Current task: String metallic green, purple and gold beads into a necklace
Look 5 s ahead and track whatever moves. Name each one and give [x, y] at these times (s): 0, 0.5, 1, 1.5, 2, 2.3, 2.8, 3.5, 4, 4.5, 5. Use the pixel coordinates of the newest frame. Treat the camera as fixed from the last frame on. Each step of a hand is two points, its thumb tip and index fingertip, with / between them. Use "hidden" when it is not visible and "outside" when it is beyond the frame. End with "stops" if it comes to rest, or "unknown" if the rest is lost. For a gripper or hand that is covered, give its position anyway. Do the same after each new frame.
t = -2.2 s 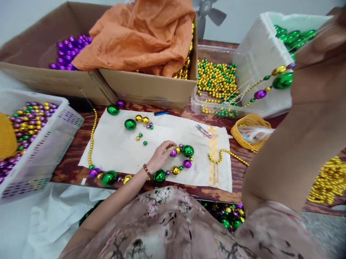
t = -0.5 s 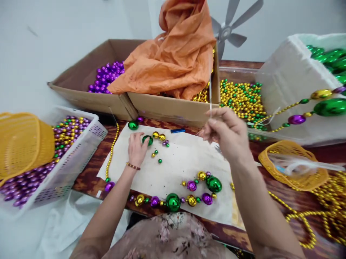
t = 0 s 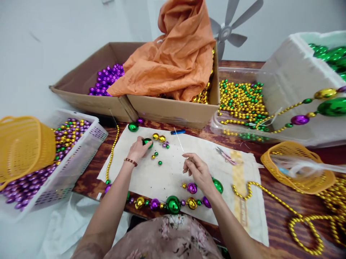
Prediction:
long beading needle: [179, 141] [170, 157] [169, 161] [168, 159] [175, 158] [199, 130] [179, 143] [169, 155] [169, 155] [168, 149] [169, 149]
large green bead: [148, 143] [152, 142] [153, 138] [157, 142] [172, 152] [197, 147] [183, 154] [175, 162] stops
small purple bead: [164, 145] [164, 145] [164, 145] [164, 145] [164, 145] [164, 145] [165, 145] [157, 143] [158, 143] [170, 152] [170, 152]
left hand: [152, 142]/[146, 141] [147, 135]/[154, 136] [145, 131]/[152, 132] [152, 138]/[156, 132] [167, 148]/[171, 140] [155, 149]/[158, 148] [164, 147]/[165, 146] [157, 141]/[159, 139] [157, 140]/[161, 140] [154, 145]/[155, 147] [153, 157]/[154, 157]
right hand: [186, 160]/[182, 157] [177, 170]/[174, 170] [179, 175]/[175, 175] [176, 170]/[171, 170] [175, 163]/[174, 163] [194, 157]/[194, 160] [186, 165]/[184, 166] [183, 171]/[180, 174] [184, 172]/[180, 175] [183, 170]/[181, 173] [184, 170]/[183, 172]

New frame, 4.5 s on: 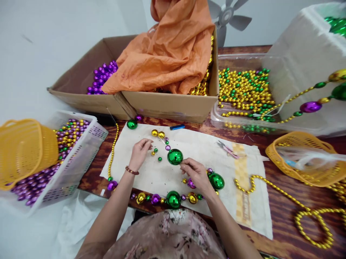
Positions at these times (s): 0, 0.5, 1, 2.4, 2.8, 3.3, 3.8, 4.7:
long beading needle: [166, 145] [168, 145] [170, 142] [195, 148] [244, 115] outside [247, 64] [198, 113]
large green bead: [175, 157] [176, 156] [178, 154] [182, 161] [185, 158] [184, 171] [178, 176] [178, 178]
small purple bead: [168, 147] [169, 148] [171, 144] hidden hidden hidden hidden [171, 169]
small gold bead: [153, 153] [152, 152] hidden [155, 146] [155, 146] [155, 146] [155, 146] hidden
left hand: [152, 141]/[154, 143] [152, 153]/[153, 153] [155, 145]/[156, 146] [192, 151]/[192, 156] [194, 147]/[196, 149] [184, 159]/[186, 160] [172, 165]/[173, 169] [161, 138]/[163, 131]
right hand: [182, 165]/[180, 168] [183, 165]/[182, 167] [185, 163]/[183, 165] [197, 141]/[198, 144] [224, 126]/[220, 128] [336, 40]/[333, 61] [237, 82]/[228, 92] [195, 131]/[192, 131]

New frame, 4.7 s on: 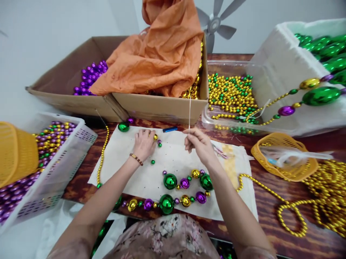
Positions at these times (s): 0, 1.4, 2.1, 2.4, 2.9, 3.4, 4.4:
long beading needle: [190, 117] [166, 152] [166, 152] [161, 133] [166, 137] [169, 144] [165, 149]
medium gold bead: [155, 137] [152, 132] [153, 133] [167, 146] [172, 149] [174, 150] [171, 156]
small purple bead: [159, 141] [159, 141] [159, 141] [159, 141] [159, 141] [159, 135] [153, 136]
left hand: [154, 141]/[156, 133] [147, 127]/[152, 126] [150, 130]/[152, 128] [161, 140]/[164, 136] [157, 144]/[161, 144] [163, 138]/[162, 136] [153, 135]/[155, 132]
right hand: [187, 134]/[184, 133] [177, 166]/[172, 166] [173, 163]/[169, 164] [172, 154]/[168, 155] [176, 156]/[173, 158] [177, 158]/[175, 160] [177, 163]/[173, 166]

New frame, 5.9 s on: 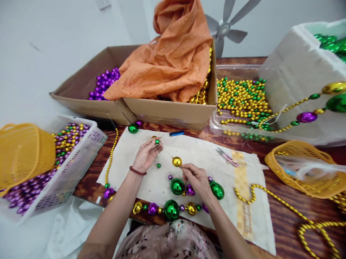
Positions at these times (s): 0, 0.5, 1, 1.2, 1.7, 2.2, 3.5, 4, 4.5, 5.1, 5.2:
long beading needle: [170, 155] [169, 155] [175, 145] [174, 144] [173, 145] [171, 146] [168, 152] [170, 153] [172, 154] stops
medium gold bead: [177, 162] [175, 163] [179, 156] [178, 156] [177, 157] [176, 158] [171, 156] [173, 158] [175, 159] stops
small green bead: [157, 142] [158, 142] [176, 147] [175, 147] [174, 149] [172, 149] [165, 148] [167, 151] [169, 152] stops
medium purple bead: [139, 124] [139, 124] [139, 124] [139, 124] [146, 129] [153, 134] [161, 141] [163, 143] [165, 145] stops
left hand: [157, 141]/[159, 139] [158, 141]/[159, 138] [152, 139]/[153, 134] [156, 138]/[155, 133] [144, 124]/[143, 122] [152, 133]/[154, 128] [159, 140]/[160, 135] [160, 143]/[161, 137] [150, 151]/[154, 148] [154, 156]/[156, 155] [150, 151]/[153, 150]
right hand: [183, 170]/[179, 170] [181, 170]/[177, 171] [181, 164]/[180, 164] [181, 165]/[179, 165] [179, 166]/[179, 168] [179, 165]/[178, 168] [175, 163]/[173, 166] [175, 164]/[175, 166] [178, 164]/[178, 167] stops

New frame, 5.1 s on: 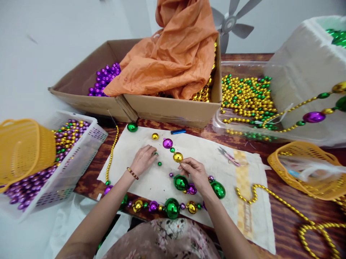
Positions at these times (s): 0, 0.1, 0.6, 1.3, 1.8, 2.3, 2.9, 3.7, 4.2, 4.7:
long beading needle: [175, 153] [174, 153] [174, 153] [171, 154] [173, 153] [172, 155] [173, 153] [184, 139] [206, 134] [207, 132]
medium gold bead: [178, 158] [178, 157] [177, 157] [175, 158] [177, 158] [177, 159] [176, 157] [176, 162] [177, 161] [171, 164]
small green bead: [172, 150] [172, 150] [171, 150] [168, 151] [170, 150] [169, 152] [170, 150] [179, 156] hidden hidden
medium purple bead: [168, 144] [167, 144] [166, 144] [163, 145] [164, 144] [163, 146] [164, 144] [181, 149] [181, 155] [177, 158]
small gold bead: [155, 150] [155, 150] [155, 150] [155, 136] [155, 136] [155, 136] [158, 137] hidden hidden hidden
left hand: [155, 154]/[156, 153] [150, 149]/[153, 148] [153, 150]/[157, 147] [151, 131]/[154, 131] [151, 132]/[153, 129] [151, 130]/[154, 131] [157, 132]/[160, 132] [184, 138]/[185, 133] [189, 148]/[191, 150] [189, 151]/[188, 155]
right hand: [180, 163]/[181, 166] [180, 163]/[181, 166] [180, 163]/[181, 166] [179, 164]/[179, 167] [181, 164]/[180, 168] [181, 164]/[180, 167] [180, 163]/[180, 166] [186, 138]/[186, 139] [209, 129]/[207, 134] [196, 140]/[195, 140]

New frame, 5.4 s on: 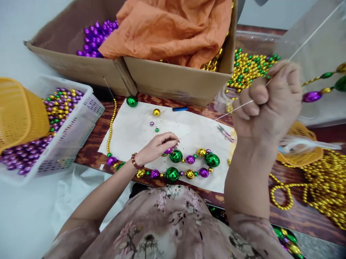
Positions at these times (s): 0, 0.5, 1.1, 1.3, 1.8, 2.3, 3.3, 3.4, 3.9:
long beading needle: [314, 33] [205, 41] [217, 73] [229, 77] [263, 79] [218, 94] [159, 130] stops
small purple bead: [167, 152] [163, 157] [162, 160] stops
medium gold bead: [164, 154] [154, 160] stops
small green bead: hidden [146, 162] [144, 154] stops
medium purple bead: [162, 144] [146, 155] [145, 152] [142, 151] stops
large green bead: [132, 101] [132, 101] [132, 101] [132, 101] [132, 101] [131, 101] [139, 104] stops
left hand: [177, 142]/[179, 144] [151, 147]/[153, 147] [143, 146]/[144, 148] [141, 147]/[142, 148] [140, 145]/[142, 148] [131, 103]/[126, 101] [131, 96]/[136, 93] [129, 96]/[135, 93] [131, 98]/[135, 95]
right hand: [284, 57]/[276, 78] [195, 82]/[194, 95] [199, 96]/[198, 102] [205, 99]/[203, 104] [227, 98]/[226, 101] [199, 118]/[196, 117] [167, 141]/[164, 144] stops

